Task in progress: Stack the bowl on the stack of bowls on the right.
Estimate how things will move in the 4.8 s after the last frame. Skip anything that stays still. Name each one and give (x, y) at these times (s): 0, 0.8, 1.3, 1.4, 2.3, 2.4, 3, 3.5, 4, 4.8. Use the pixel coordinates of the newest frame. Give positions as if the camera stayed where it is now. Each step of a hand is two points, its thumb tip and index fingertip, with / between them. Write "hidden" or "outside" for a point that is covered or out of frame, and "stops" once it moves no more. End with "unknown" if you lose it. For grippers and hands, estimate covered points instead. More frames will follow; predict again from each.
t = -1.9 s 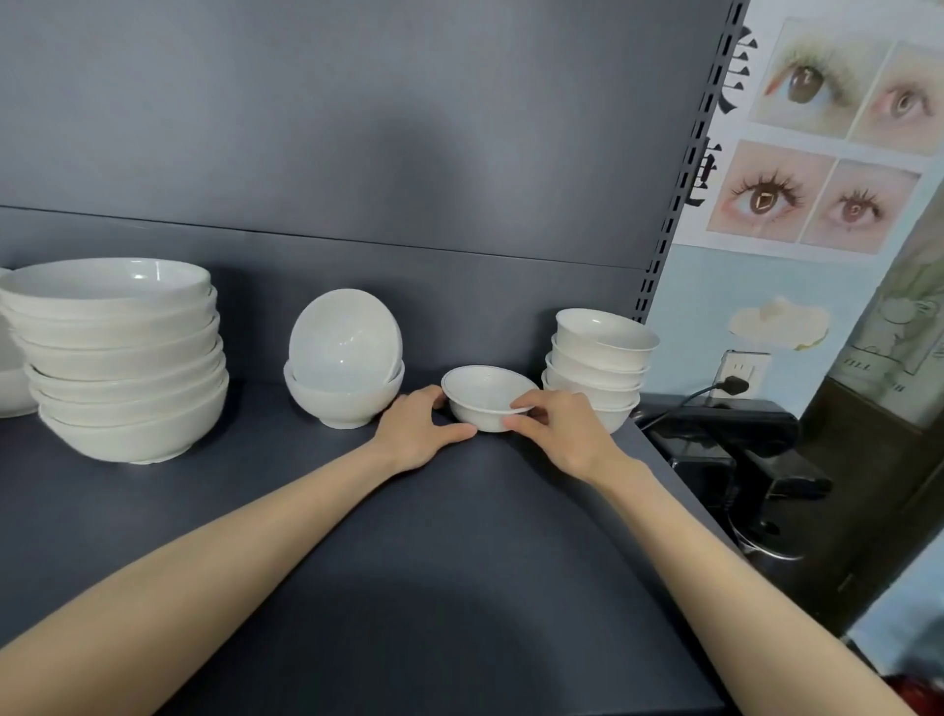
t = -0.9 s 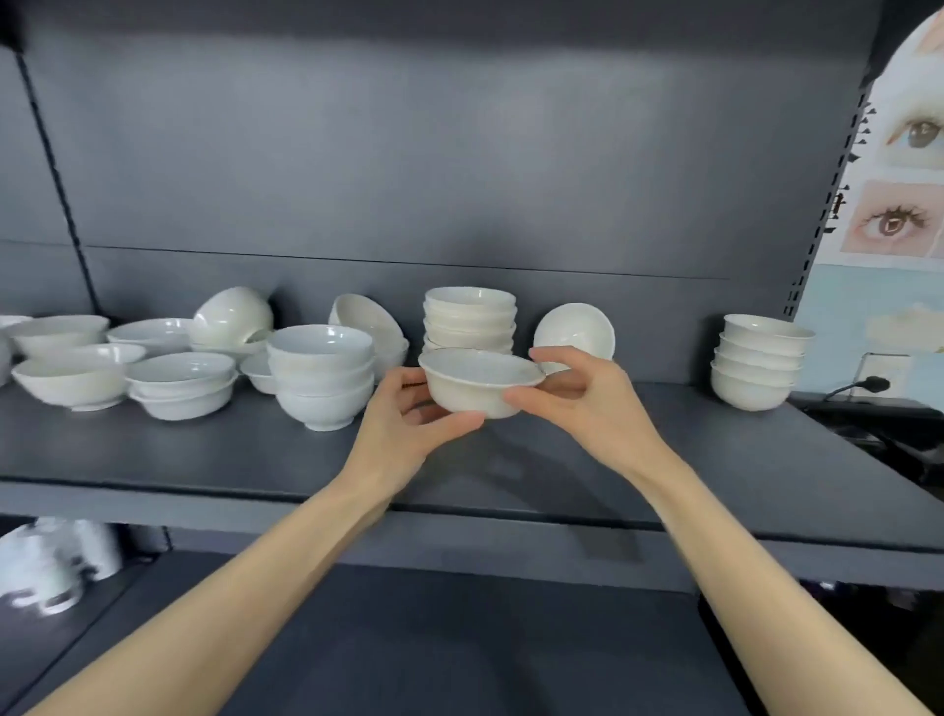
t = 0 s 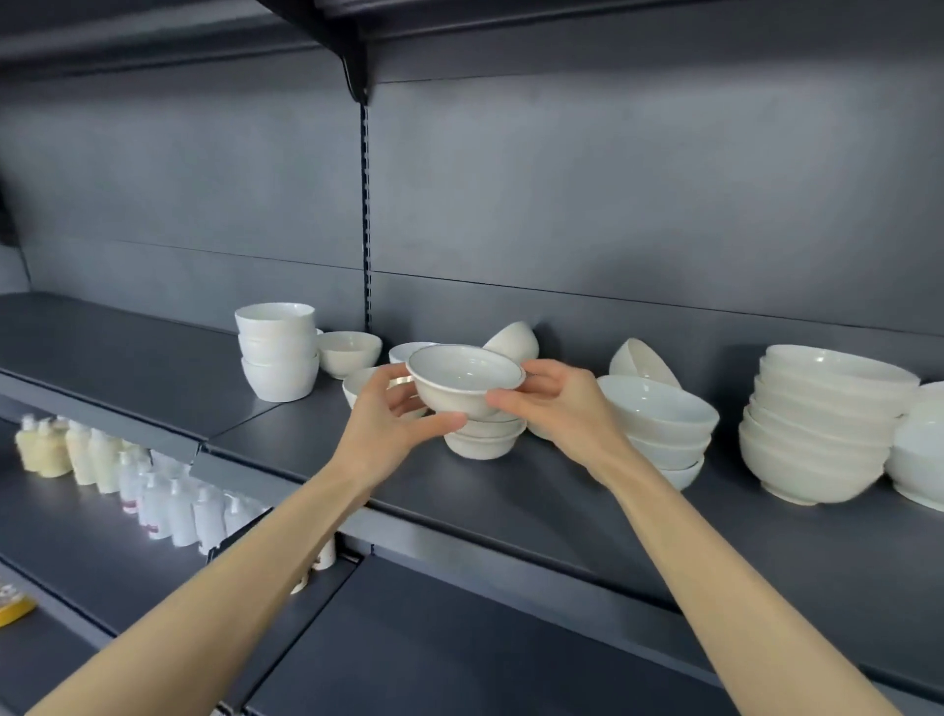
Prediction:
cream bowl: (358, 387) (358, 387) (358, 387) (358, 387) (358, 387) (358, 387) (358, 387) (377, 390) (388, 394) (464, 308)
left hand: (462, 417)/(427, 368) (461, 406)/(456, 375) (459, 395)/(455, 374) (459, 397)/(456, 376) (454, 399)/(443, 390) (450, 396)/(444, 383) (349, 382)/(352, 342) (334, 420)/(367, 383) (352, 420)/(372, 388) (441, 336)/(440, 303)
right hand: (486, 398)/(499, 378) (484, 400)/(499, 375) (489, 410)/(492, 384) (491, 412)/(497, 387) (483, 412)/(489, 395) (482, 410)/(488, 391) (399, 373)/(423, 351) (356, 396)/(388, 378) (357, 394)/(399, 382) (452, 313)/(508, 275)

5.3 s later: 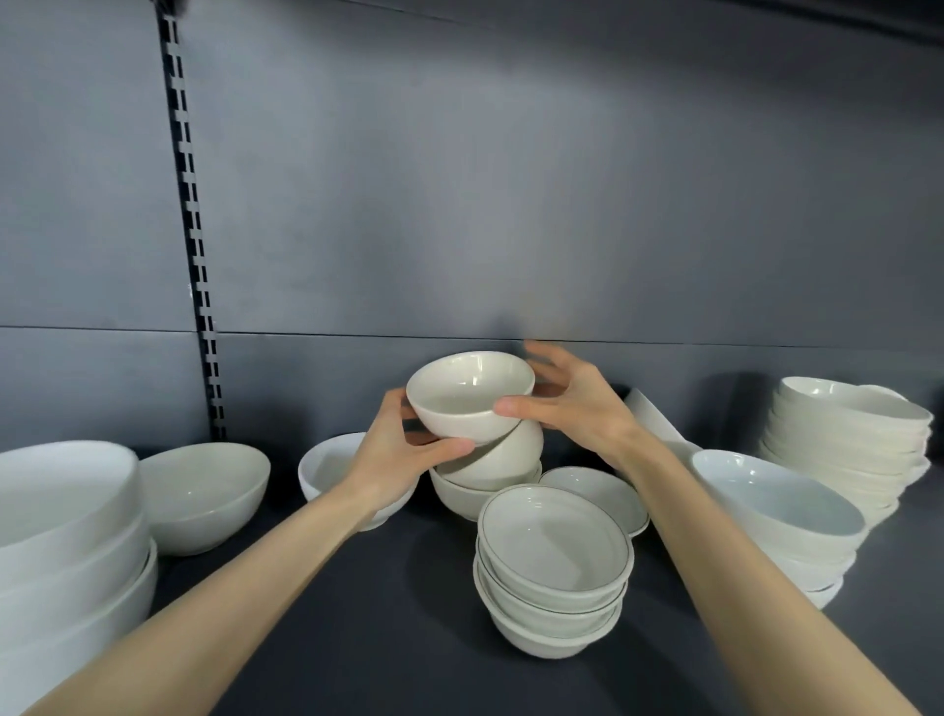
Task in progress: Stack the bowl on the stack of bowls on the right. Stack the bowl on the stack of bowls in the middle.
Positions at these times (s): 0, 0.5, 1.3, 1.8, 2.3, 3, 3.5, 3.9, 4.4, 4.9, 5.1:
cream bowl: (470, 396) (489, 412) (487, 429) stops
white footed bowl: (342, 474) (342, 474) (342, 474) (342, 474) (342, 474) (342, 474) (342, 474) (358, 486) (303, 604) (289, 619) (368, 565)
left hand: (469, 442)/(432, 392) (487, 470)/(454, 394) (478, 481)/(461, 431) (475, 478)/(459, 441) (474, 479)/(458, 437) (445, 464)/(429, 429) (340, 507)/(334, 446) (339, 525)/(328, 499) (254, 653)/(232, 644) (237, 712)/(233, 577) (296, 660)/(267, 505)
right hand: (495, 406)/(522, 339) (514, 424)/(539, 374) (518, 451)/(547, 425) (517, 460)/(533, 437) (518, 455)/(531, 424) (515, 448)/(530, 423) (455, 465)/(468, 418) (418, 502)/(433, 456) (319, 649)/(361, 524) outside/(335, 628) (391, 640)/(461, 505)

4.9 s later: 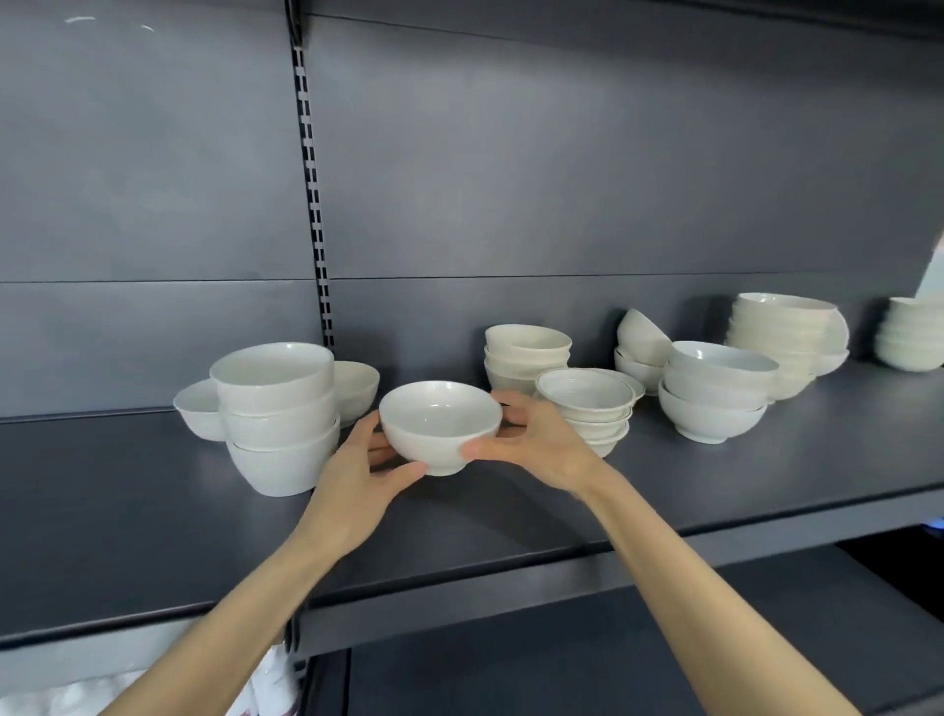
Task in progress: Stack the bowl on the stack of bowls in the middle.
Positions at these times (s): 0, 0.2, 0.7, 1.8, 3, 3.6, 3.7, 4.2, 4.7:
white footed bowl: (440, 425) (499, 370) (828, 356) (789, 297) (762, 342) (761, 342) (760, 342) stops
stack of three white bowls: (715, 391) (715, 391) (715, 391) (715, 391) (715, 391) (728, 403) (727, 403) (722, 403) (732, 401)
left hand: (425, 463)/(402, 406) (479, 401)/(449, 337) (797, 401)/(749, 330) (798, 329)/(744, 283) (783, 378)/(716, 342) (767, 391)/(721, 349) (774, 395)/(725, 358) (747, 398)/(701, 360) (760, 394)/(707, 355)
right hand: (459, 453)/(470, 422) (524, 388)/(544, 338) (876, 374)/(887, 340) (811, 304)/(801, 275) (768, 353)/(750, 329) (778, 358)/(743, 327) (774, 367)/(741, 327) stops

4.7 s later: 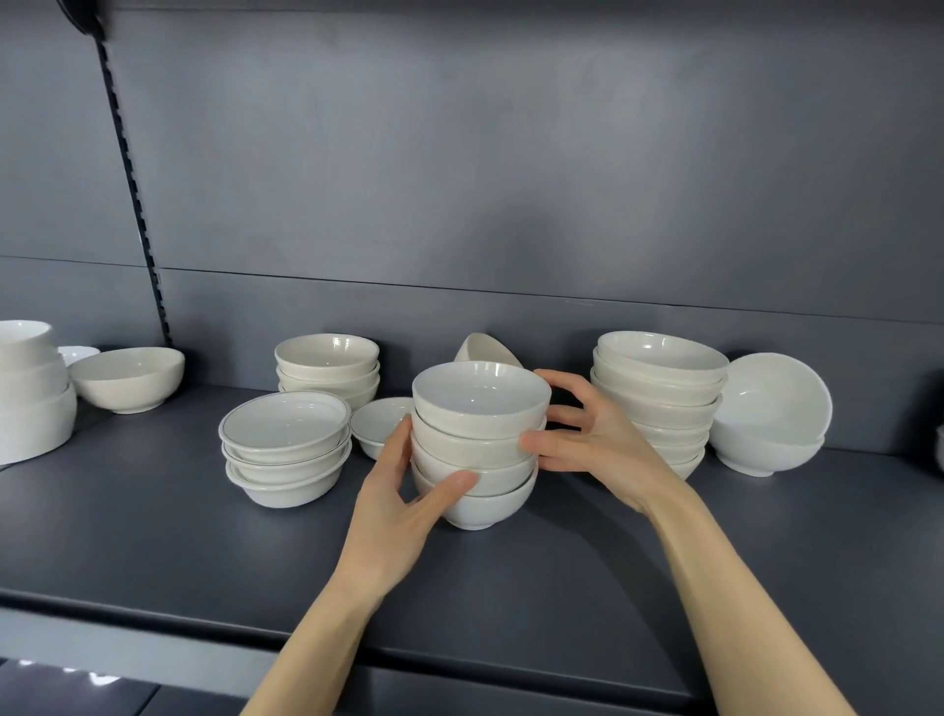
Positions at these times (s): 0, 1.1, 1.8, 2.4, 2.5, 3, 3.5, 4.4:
white footed bowl: (481, 399) (569, 445) outside outside outside outside outside outside
stack of three white bowls: (475, 477) (548, 526) (939, 558) outside outside outside outside outside
left hand: (478, 475)/(437, 406) (555, 555)/(509, 447) outside/(936, 485) outside outside/(936, 435) outside/(916, 432) (804, 482)/(778, 442) (781, 486)/(706, 415)
right hand: (515, 443)/(526, 374) (619, 502)/(627, 414) outside outside outside outside outside (812, 427)/(850, 403)

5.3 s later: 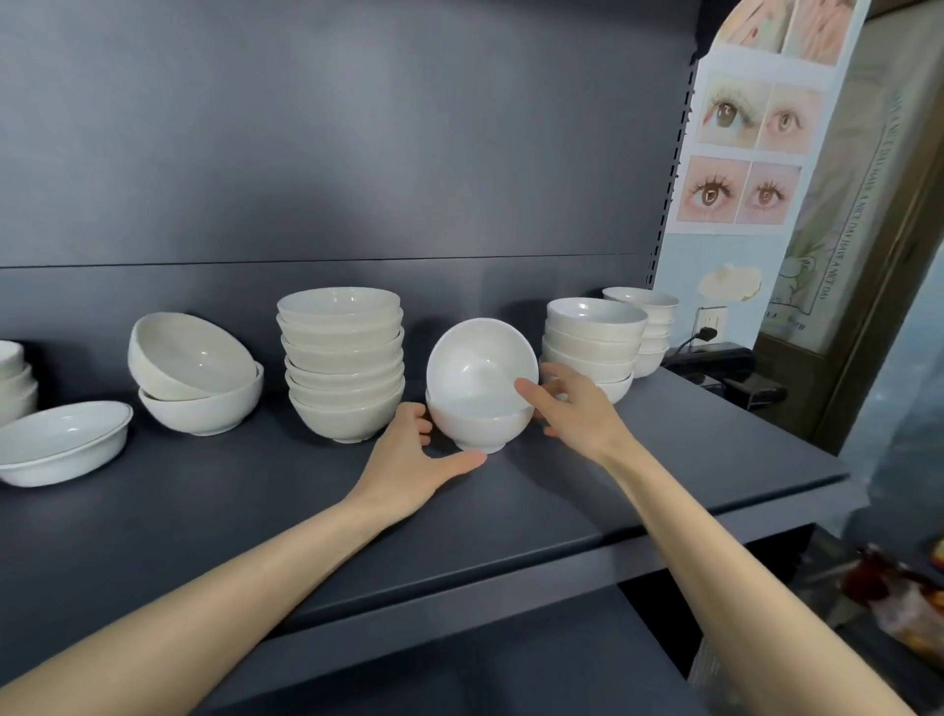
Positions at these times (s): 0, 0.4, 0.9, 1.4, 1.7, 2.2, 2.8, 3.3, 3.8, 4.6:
pair of nested white bowls: (481, 385) (485, 395) (488, 403) (488, 402) (489, 407) (491, 407) (496, 413) (547, 330) (632, 263) (627, 287)
left hand: (483, 453)/(439, 406) (485, 449)/(446, 408) (503, 458)/(447, 410) (482, 460)/(448, 410) (501, 458)/(446, 401) (501, 457)/(451, 387) (494, 459)/(462, 404) (530, 373)/(496, 318) (622, 290)/(585, 260) (603, 313)/(584, 287)
right hand: (516, 377)/(527, 365) (529, 365)/(525, 375) (533, 356)/(540, 391) (541, 354)/(547, 390) (533, 366)/(541, 396) (511, 422)/(517, 355) (513, 415)/(506, 379) (573, 322)/(573, 298) (650, 247)/(645, 235) (630, 284)/(626, 267)

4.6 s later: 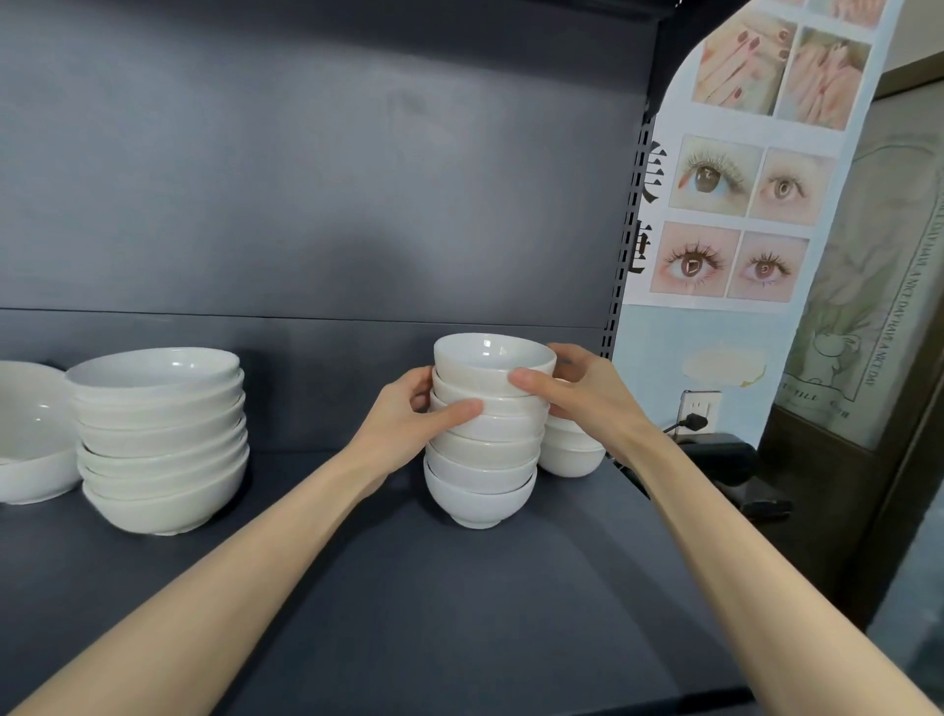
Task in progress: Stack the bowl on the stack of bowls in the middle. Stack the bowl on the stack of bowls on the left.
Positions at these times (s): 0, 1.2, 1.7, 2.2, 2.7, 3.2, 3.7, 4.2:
white footed bowl: (487, 430) (422, 409) (385, 398) (385, 400) (373, 393) stops
stack of three white bowls: (481, 478) (419, 454) (384, 443) stops
pair of nested white bowls: (493, 378) (428, 362) (387, 354) (388, 353) (374, 352) stops
left hand: (478, 405)/(462, 370) (425, 466)/(401, 395) (392, 449)/(365, 386) (389, 449)/(365, 392) (327, 440)/(323, 420) (47, 446)/(67, 332) outside (53, 525)/(74, 441)
right hand: (510, 372)/(526, 348) (429, 390)/(459, 348) (388, 376)/(422, 338) (399, 383)/(421, 349) (408, 407)/(434, 379) (256, 430)/(290, 351) (97, 483)/(151, 405) (86, 451)/(203, 381)

